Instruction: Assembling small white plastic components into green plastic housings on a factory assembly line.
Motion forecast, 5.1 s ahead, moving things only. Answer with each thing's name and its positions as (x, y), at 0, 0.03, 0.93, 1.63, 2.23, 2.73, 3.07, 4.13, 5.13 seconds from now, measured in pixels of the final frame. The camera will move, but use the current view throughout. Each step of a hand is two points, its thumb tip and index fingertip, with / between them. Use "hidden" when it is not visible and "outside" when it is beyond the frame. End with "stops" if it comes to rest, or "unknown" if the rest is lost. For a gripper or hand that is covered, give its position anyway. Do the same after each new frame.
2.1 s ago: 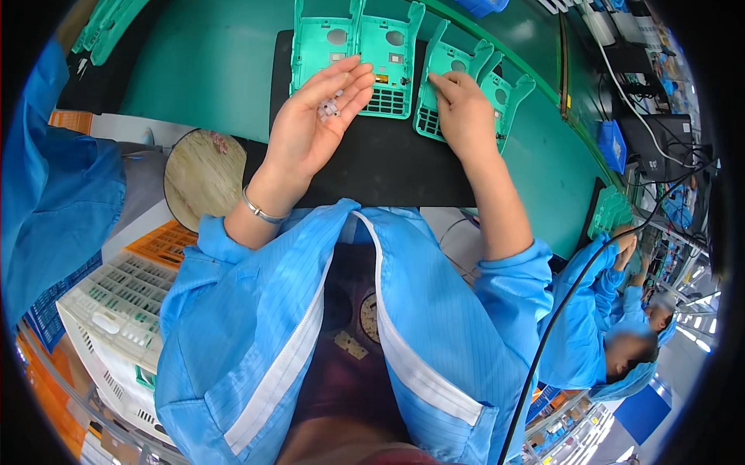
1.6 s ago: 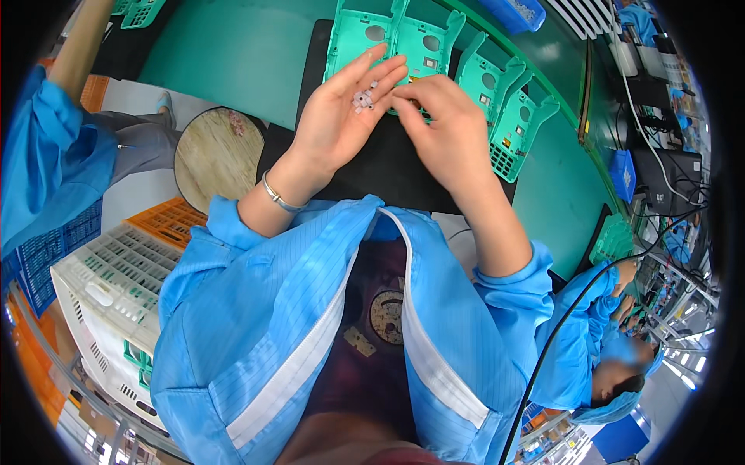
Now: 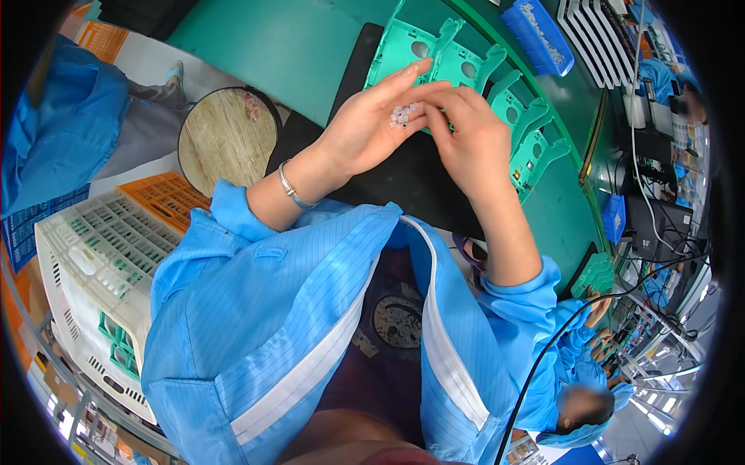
handful of small white plastic components: (403, 115) (403, 114) (402, 113) (405, 122) (357, 93) (352, 88) (352, 81) (364, 94) (323, 90)
left hand: (404, 70)/(430, 67) (404, 70)/(431, 66) (410, 77)/(439, 80) (419, 86)/(436, 78) (368, 62)/(381, 49) (361, 57)/(376, 45) (361, 51)/(377, 39) (365, 54)/(390, 44) (327, 58)/(343, 48)
right hand: (432, 109)/(430, 100) (435, 109)/(433, 100) (450, 106)/(450, 100) (444, 104)/(447, 104) (445, 72)/(447, 79) (444, 75)/(445, 77) (447, 96)/(439, 79) (397, 80)/(399, 79) (394, 57)/(396, 55)

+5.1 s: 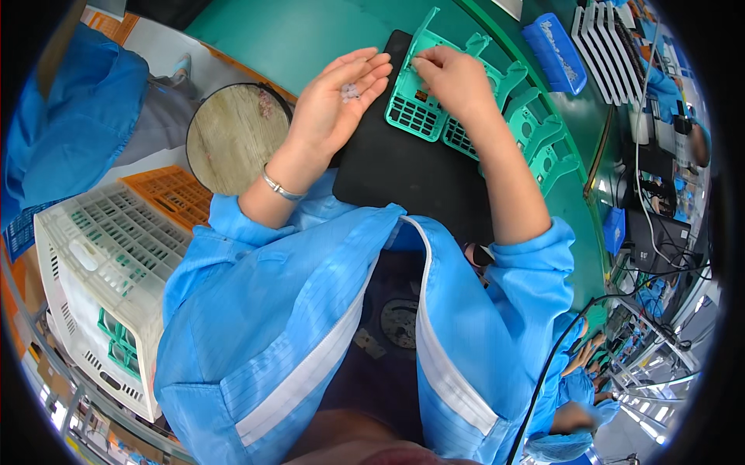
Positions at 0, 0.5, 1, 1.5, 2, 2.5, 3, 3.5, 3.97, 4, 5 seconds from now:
handful of small white plastic components: (350, 92) hidden hidden hidden hidden hidden hidden hidden hidden hidden (431, 124)
plain black mat: (425, 165) (425, 165) (425, 165) (469, 204) (527, 234) (546, 256) (546, 256) (546, 256) (546, 256) (546, 256) hidden
green plastic housing: (421, 91) (418, 68) (409, 70) (496, 110) (548, 174) (581, 202) (581, 202) (581, 202) hidden hidden hidden
green plastic housing: (473, 110) (473, 110) (473, 110) (528, 159) (564, 204) (587, 231) (587, 231) (587, 231) hidden hidden hidden
green plastic housing: (517, 134) (517, 134) (517, 134) (543, 202) (572, 239) (589, 261) (589, 261) (589, 261) hidden hidden hidden
green plastic housing: (544, 171) (544, 171) (544, 171) (559, 242) (586, 263) (592, 289) (592, 289) (592, 289) hidden hidden hidden
black mat with white scuff marks: hidden hidden hidden hidden hidden hidden hidden outside outside outside (454, 162)
green plastic housing: hidden hidden hidden hidden hidden hidden hidden outside outside outside (547, 181)
left hand: (358, 60)/(374, 51) (335, 64)/(358, 59) (348, 76)/(357, 66) (441, 84)/(454, 79) (508, 141)/(513, 144) outside (520, 380)/(490, 360) (474, 113)/(494, 131) (464, 136)/(485, 156) (462, 137)/(483, 157) (442, 82)/(464, 90)
right hand: (422, 65)/(422, 62) (405, 92)/(406, 78) (550, 194)/(556, 186) (562, 227)/(553, 216) (582, 265)/(590, 258) (535, 187)/(550, 175) (502, 166)/(514, 149) (421, 99)/(414, 80) outside outside (549, 195)/(560, 183)

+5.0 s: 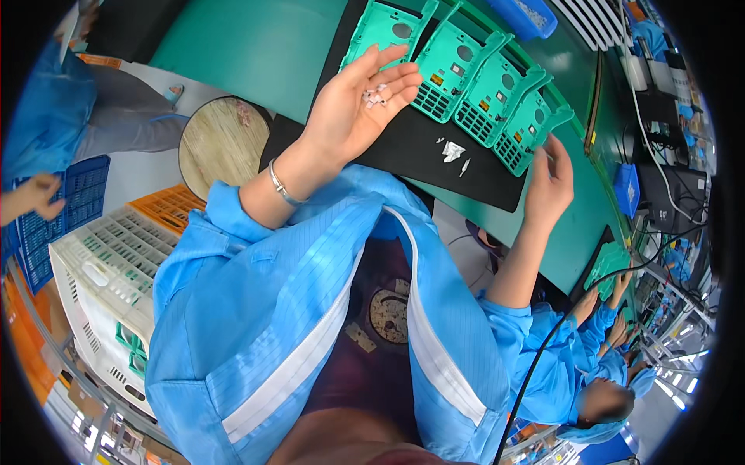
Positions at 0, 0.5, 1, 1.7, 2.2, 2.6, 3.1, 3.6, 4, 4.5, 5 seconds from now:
handful of small white plastic components: (375, 95) (404, 112) (416, 122) (416, 128) (412, 125) (418, 130) (418, 133) (415, 135) (408, 131) (410, 130) (416, 109)
left hand: (372, 51)/(405, 54) (410, 68)/(436, 69) (429, 85)/(451, 86) (434, 96)/(450, 100) (428, 92)/(444, 97) (437, 101)/(450, 104) (438, 110)/(451, 108) (435, 111)/(449, 107) (428, 107)/(442, 104) (431, 105)/(443, 102) (427, 74)/(446, 73)
right hand: (537, 150)/(547, 135) (429, 130)/(428, 123) (499, 126)/(496, 124) (522, 110)/(520, 114) (520, 112)/(518, 116) (524, 113)/(519, 115) (519, 131)/(521, 113) (524, 127)/(527, 111) (521, 110)/(520, 112) (521, 119)/(518, 118) (523, 132)/(522, 113)

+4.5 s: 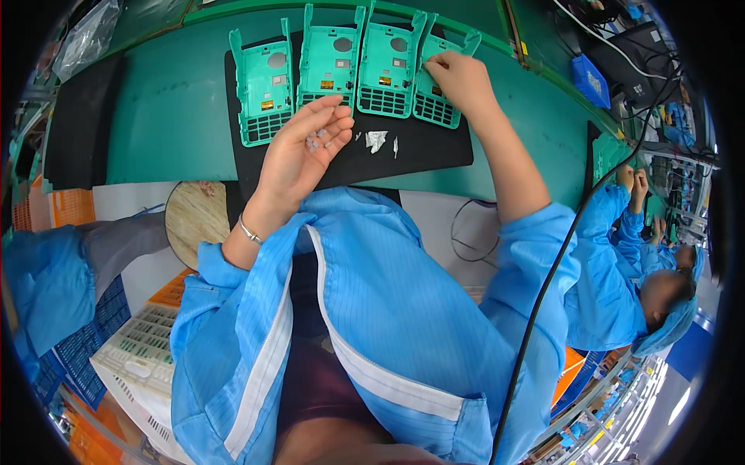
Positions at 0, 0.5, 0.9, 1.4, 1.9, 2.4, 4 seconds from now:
handful of small white plastic components: (318, 139) (311, 120) (311, 124) (310, 125) hidden hidden hidden
left hand: (323, 109)/(337, 98) (300, 85)/(324, 72) (294, 89)/(322, 70) (304, 93)/(326, 76) (296, 99)/(318, 85) (282, 109)/(305, 98) (274, 103)/(284, 96)
right hand: (434, 70)/(433, 71) (437, 82)/(426, 65) (331, 128)/(336, 124) (376, 69)/(380, 72) (393, 63)/(396, 61) (380, 50)/(385, 55) (313, 93)/(311, 89)

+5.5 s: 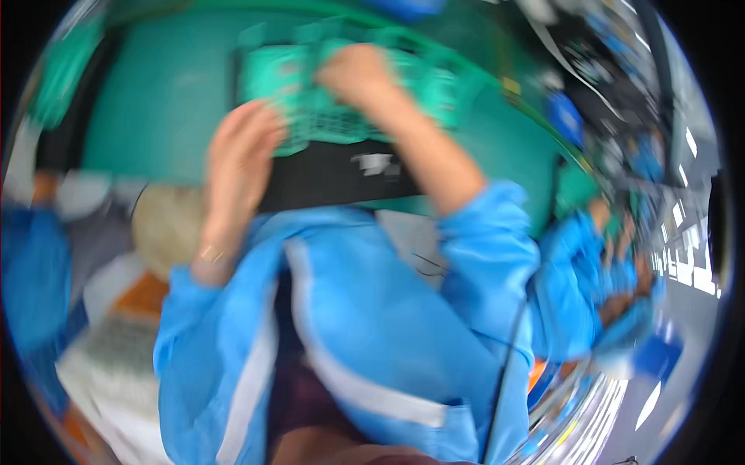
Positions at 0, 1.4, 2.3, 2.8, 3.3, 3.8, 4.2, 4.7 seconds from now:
left hand: (257, 118)/(263, 103) (220, 116)/(228, 98) (245, 128)/(253, 116) (246, 126)/(254, 113) (221, 121)/(231, 103) (222, 113)/(235, 101) (236, 129)/(247, 115) (242, 123)/(253, 115)
right hand: (320, 78)/(329, 85) (303, 88)/(303, 91) (322, 89)/(329, 92) (324, 88)/(329, 95) (306, 97)/(309, 96) (302, 118)/(300, 104) (316, 109)/(311, 93) (268, 120)/(270, 118)

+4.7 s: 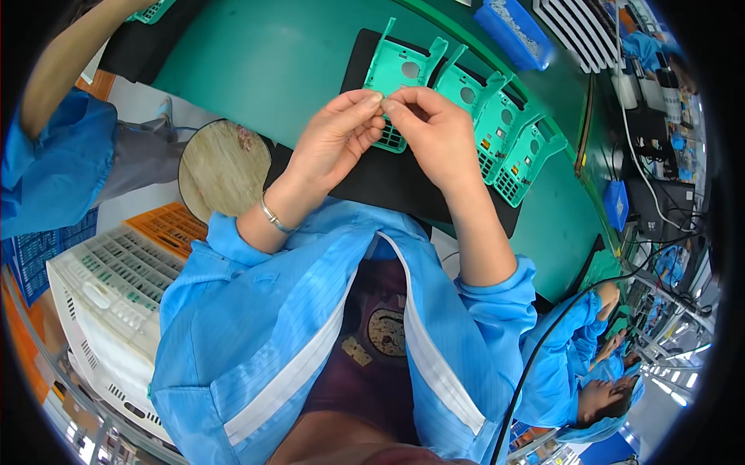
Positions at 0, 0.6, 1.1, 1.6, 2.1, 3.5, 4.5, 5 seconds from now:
black mat with white scuff marks: (425, 169) (425, 169) (425, 169) (425, 169) (439, 180) (548, 181) (566, 184) (566, 184)
green plastic housing: (395, 84) (395, 84) (395, 84) (392, 92) (404, 107) (598, 129) (605, 138) (605, 138)
green plastic housing: (460, 95) (460, 95) (460, 95) (460, 95) (457, 127) (584, 165) (598, 178) (598, 178)
green plastic housing: (495, 131) (495, 131) (495, 131) (495, 131) (498, 147) (571, 200) (571, 202) (588, 216)
green plastic housing: (525, 162) (525, 162) (525, 162) (525, 162) (530, 174) (558, 240) (575, 253) (575, 253)
left hand: (365, 97)/(377, 94) (322, 85)/(343, 86) (326, 86)/(346, 84) (312, 92)/(331, 94) (335, 132)/(340, 115) unknown
right hand: (394, 106)/(392, 104) (390, 78)/(388, 79) (387, 82)/(390, 80) (389, 100)/(379, 77) (540, 180)/(546, 176) (552, 255)/(565, 264) (562, 202)/(587, 188) (522, 153)/(532, 133)

